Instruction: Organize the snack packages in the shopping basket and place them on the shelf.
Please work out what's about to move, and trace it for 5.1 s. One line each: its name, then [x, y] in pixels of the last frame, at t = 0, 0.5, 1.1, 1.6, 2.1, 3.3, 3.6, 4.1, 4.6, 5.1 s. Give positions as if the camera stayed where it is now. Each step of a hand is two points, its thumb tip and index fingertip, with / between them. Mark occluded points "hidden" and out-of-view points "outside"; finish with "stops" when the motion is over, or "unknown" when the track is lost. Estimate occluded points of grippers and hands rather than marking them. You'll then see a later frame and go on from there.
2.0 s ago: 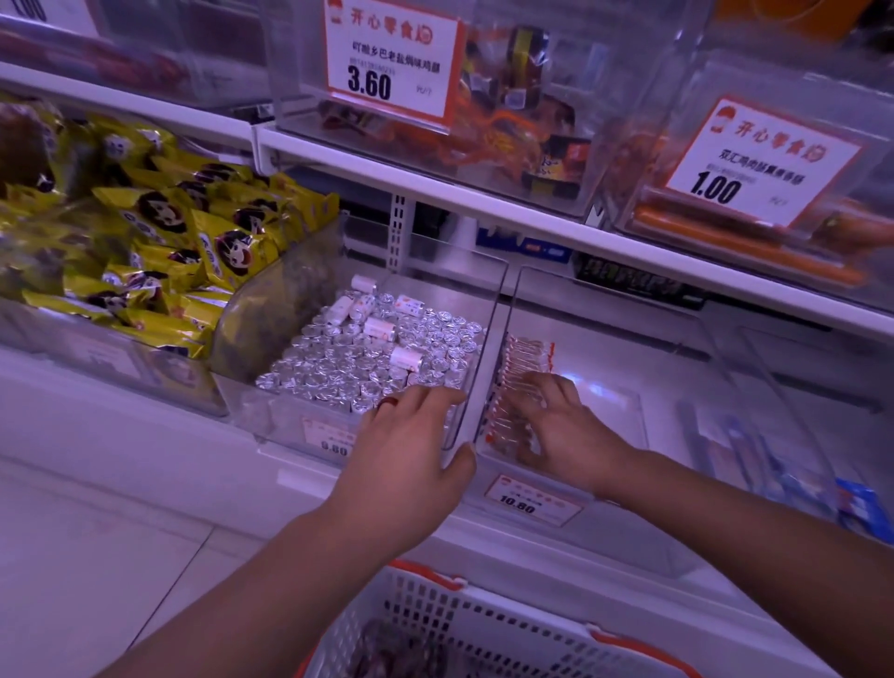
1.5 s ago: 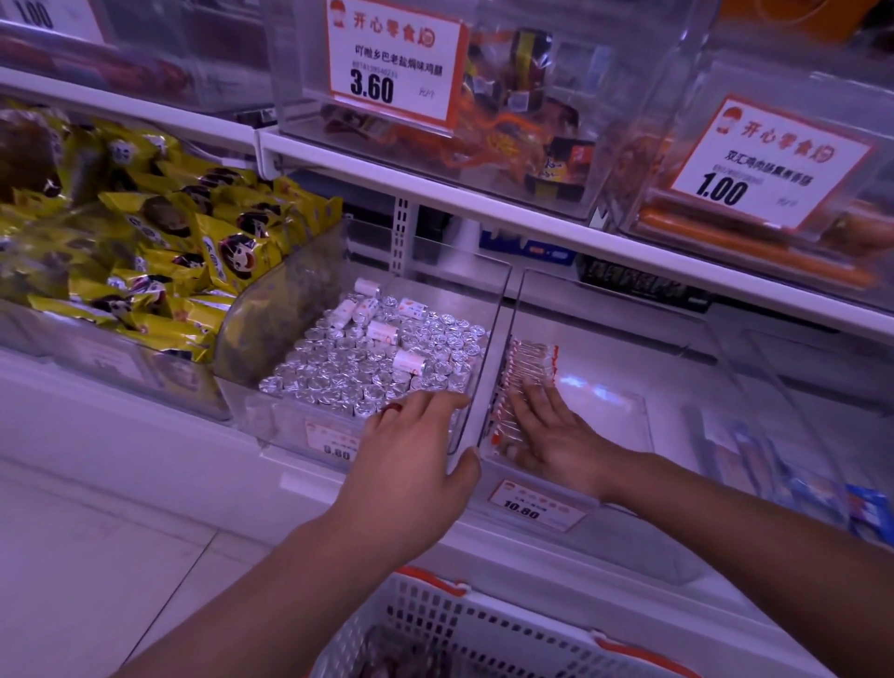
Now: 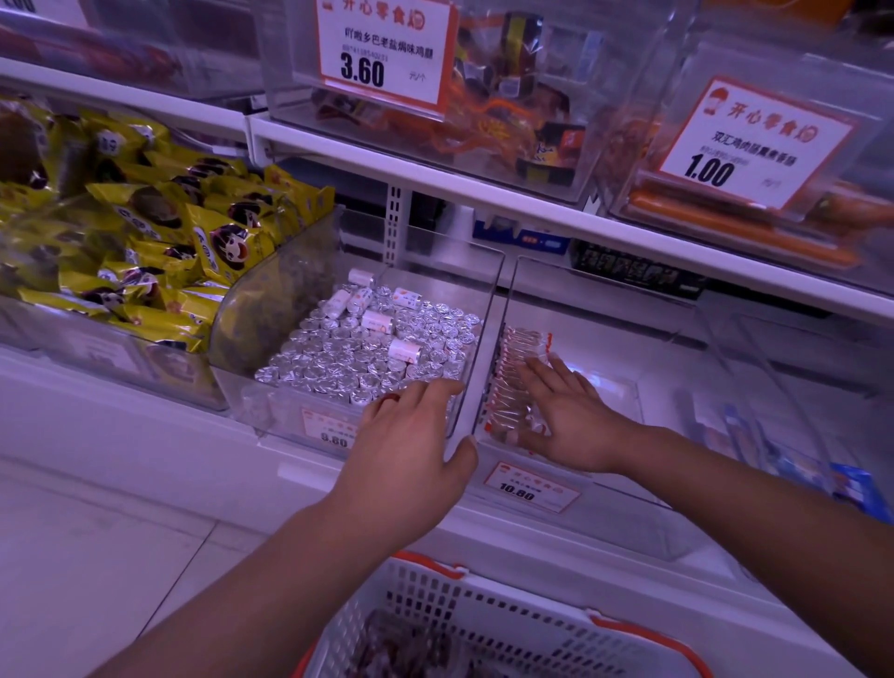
bunch of clear-wrapped brown snack packets: hidden hidden hidden hidden outside [555, 575] [586, 592] [578, 573] [541, 573] [558, 608]
left hand: [471, 432]/[463, 375] [468, 429]/[470, 369] outside/[414, 653] outside outside [533, 595]/[547, 539] [545, 529]/[575, 583] [551, 546]/[565, 536] [558, 553]/[541, 529] [581, 553]/[576, 544]
right hand: [505, 431]/[518, 358] [588, 390]/[591, 348] outside outside outside/[444, 675] [585, 579]/[580, 532] [611, 553]/[624, 512] [632, 534]/[580, 537] [585, 558]/[566, 558] [582, 590]/[538, 561]

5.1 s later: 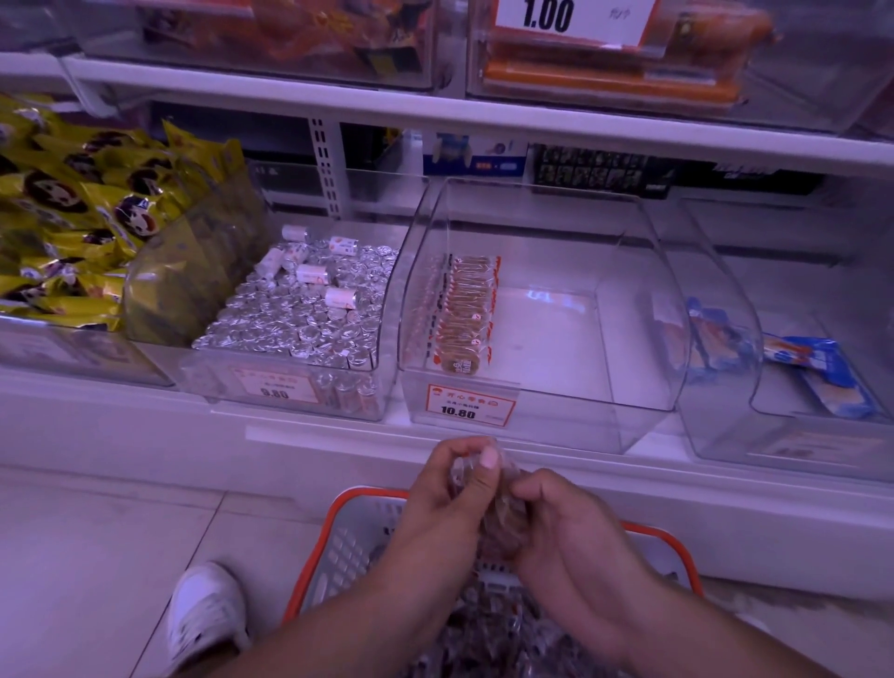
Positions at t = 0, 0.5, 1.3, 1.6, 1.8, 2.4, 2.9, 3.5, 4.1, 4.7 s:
bunch of clear-wrapped brown snack packets: [500, 510] [498, 452] [445, 351] [449, 353] [446, 347] [457, 359] stops
left hand: [499, 454]/[503, 448] [461, 419]/[476, 357] [365, 329]/[367, 299] [372, 337]/[373, 304] [372, 339]/[372, 305] [413, 411]/[433, 405] [445, 597]/[441, 567] [454, 598]/[435, 582] [452, 607]/[461, 588] [438, 631]/[448, 625]
right hand: [510, 489]/[469, 469] [503, 471]/[470, 437] [446, 371]/[445, 355] [455, 377]/[433, 324] [453, 383]/[435, 318] [507, 494]/[500, 496] [472, 633]/[484, 591] [456, 603]/[462, 609] [451, 571]/[450, 588] [480, 618]/[479, 586]

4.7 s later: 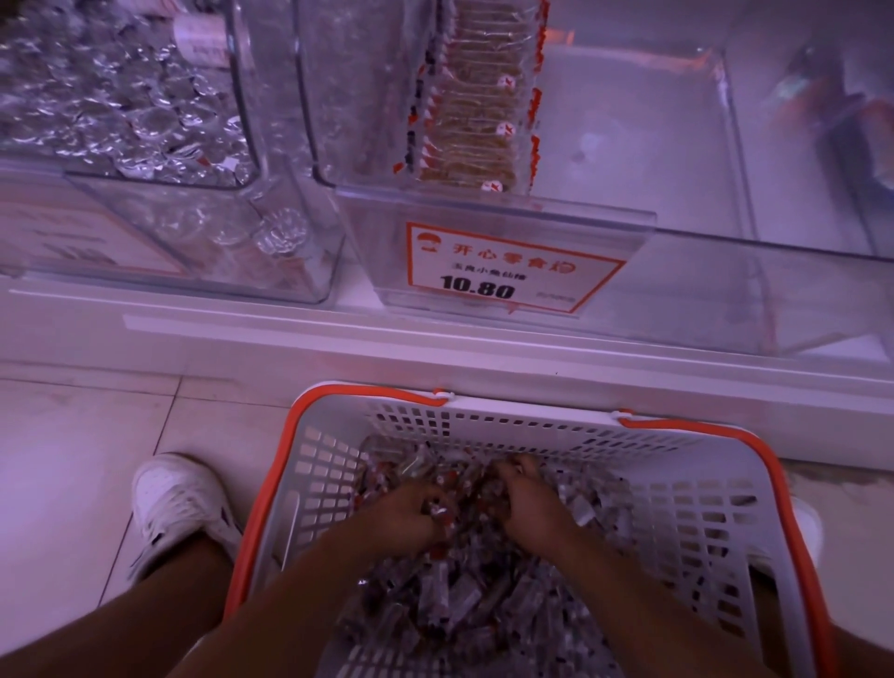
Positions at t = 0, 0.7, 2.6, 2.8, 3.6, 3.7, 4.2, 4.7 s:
bunch of clear-wrapped brown snack packets: [469, 162] [469, 162] [469, 162] [447, 168] [451, 172] [453, 171] [456, 176] [448, 169]
left hand: [442, 528]/[453, 519] [482, 515]/[474, 476] unknown
right hand: [489, 505]/[489, 470] [498, 527]/[501, 484] [689, 48]/outside [510, 144]/[463, 192] [493, 219]/[488, 250] [498, 225]/[482, 247] [504, 236]/[480, 236] [492, 224]/[477, 242]

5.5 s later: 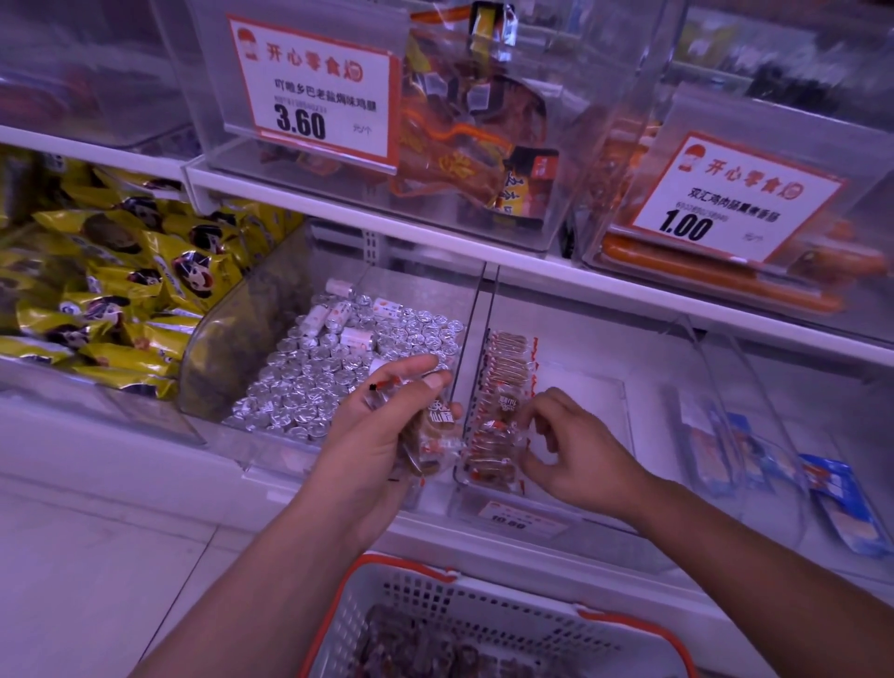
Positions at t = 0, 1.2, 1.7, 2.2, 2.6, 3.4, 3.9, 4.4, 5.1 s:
bunch of clear-wrapped brown snack packets: [425, 425] [548, 419] [608, 406] [589, 502] [557, 496] [553, 496] [556, 490] [505, 476] [505, 469]
left hand: [449, 388]/[446, 361] [530, 380]/[526, 322] [551, 372]/[579, 359] [504, 469]/[517, 460] [513, 456]/[515, 456] [500, 474]/[498, 472] [504, 474]/[501, 453] [479, 449]/[475, 452] [475, 482]/[477, 467]
right hand: [514, 453]/[516, 420] [569, 416]/[530, 417] [603, 426]/[595, 408] [598, 520]/[585, 504] [573, 518]/[549, 498] [569, 514]/[538, 487] [569, 515]/[542, 475] [498, 494]/[494, 475] [483, 488]/[480, 444]

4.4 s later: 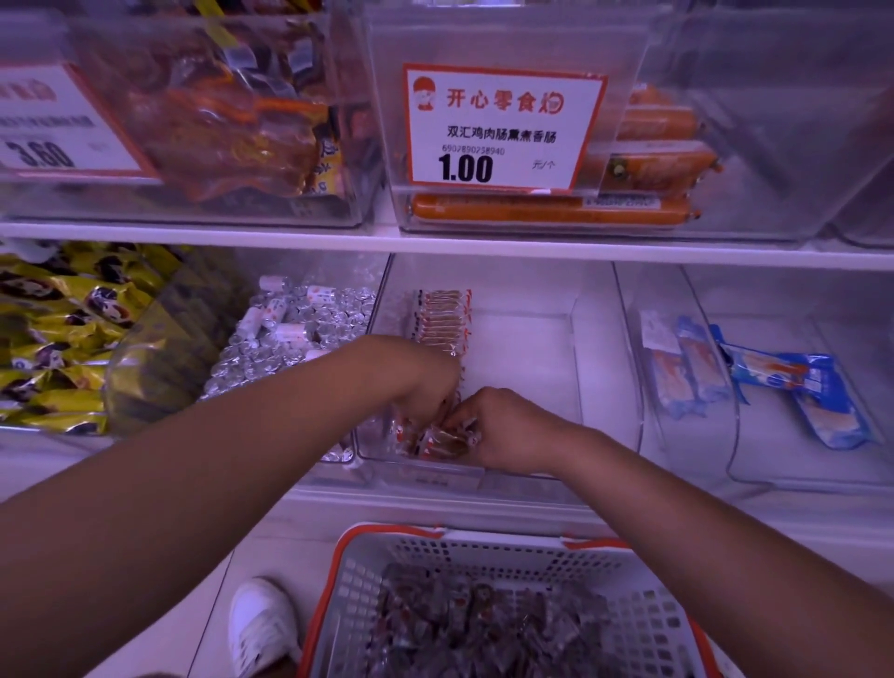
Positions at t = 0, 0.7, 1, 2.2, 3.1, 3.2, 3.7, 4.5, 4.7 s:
bunch of clear-wrapped brown snack packets: [447, 440] [444, 434] [441, 435] [418, 432] [415, 436] stops
small clear-wrapped brown snack packet: hidden hidden hidden hidden [405, 443] [415, 424] [494, 314] [493, 308] [490, 305]
left hand: [419, 419]/[418, 422] [416, 452]/[422, 436] [415, 440]/[423, 423] [337, 361]/[342, 346] [386, 362]/[417, 341] [394, 368]/[410, 332] [387, 389]/[384, 335] stops
right hand: [434, 460]/[436, 441] [423, 457]/[420, 414] [440, 447]/[429, 398] [430, 444]/[453, 437] [395, 421]/[369, 427] [419, 400]/[401, 403] [485, 323]/[495, 315] [504, 316]/[512, 301] [501, 305]/[507, 299]

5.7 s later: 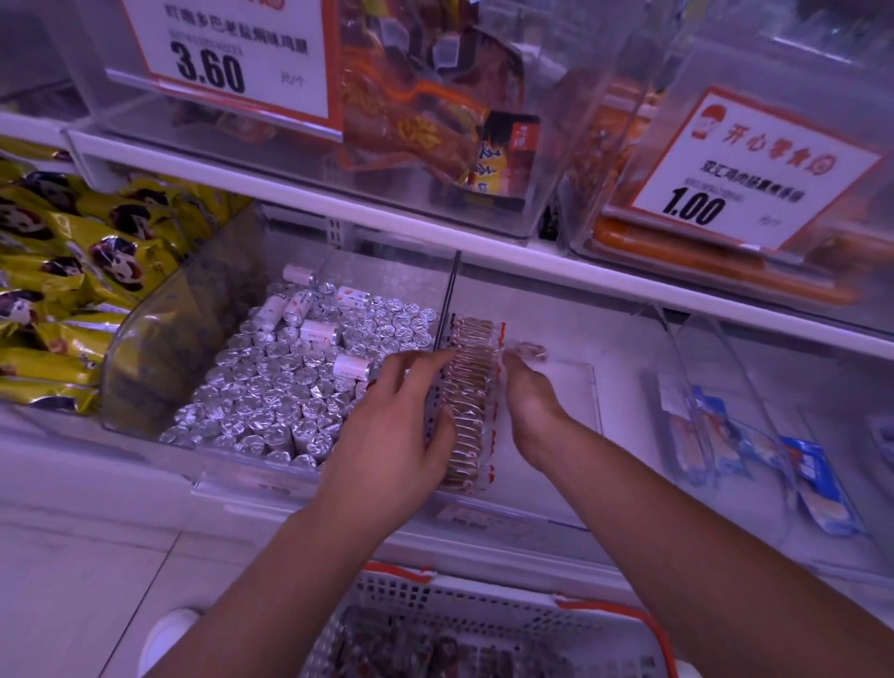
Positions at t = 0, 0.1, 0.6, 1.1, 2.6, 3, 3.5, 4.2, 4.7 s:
small clear-wrapped brown snack packet: [525, 352] [525, 352] [526, 360] [527, 353] [532, 376] hidden hidden hidden hidden
left hand: [447, 415]/[453, 352] [445, 416]/[453, 352] [444, 415]/[452, 349] [446, 417]/[456, 351] outside/[464, 664] outside outside outside outside
right hand: [498, 351]/[479, 367] [501, 361]/[494, 379] [534, 381]/[543, 347] [535, 353]/[537, 341] outside outside outside outside outside

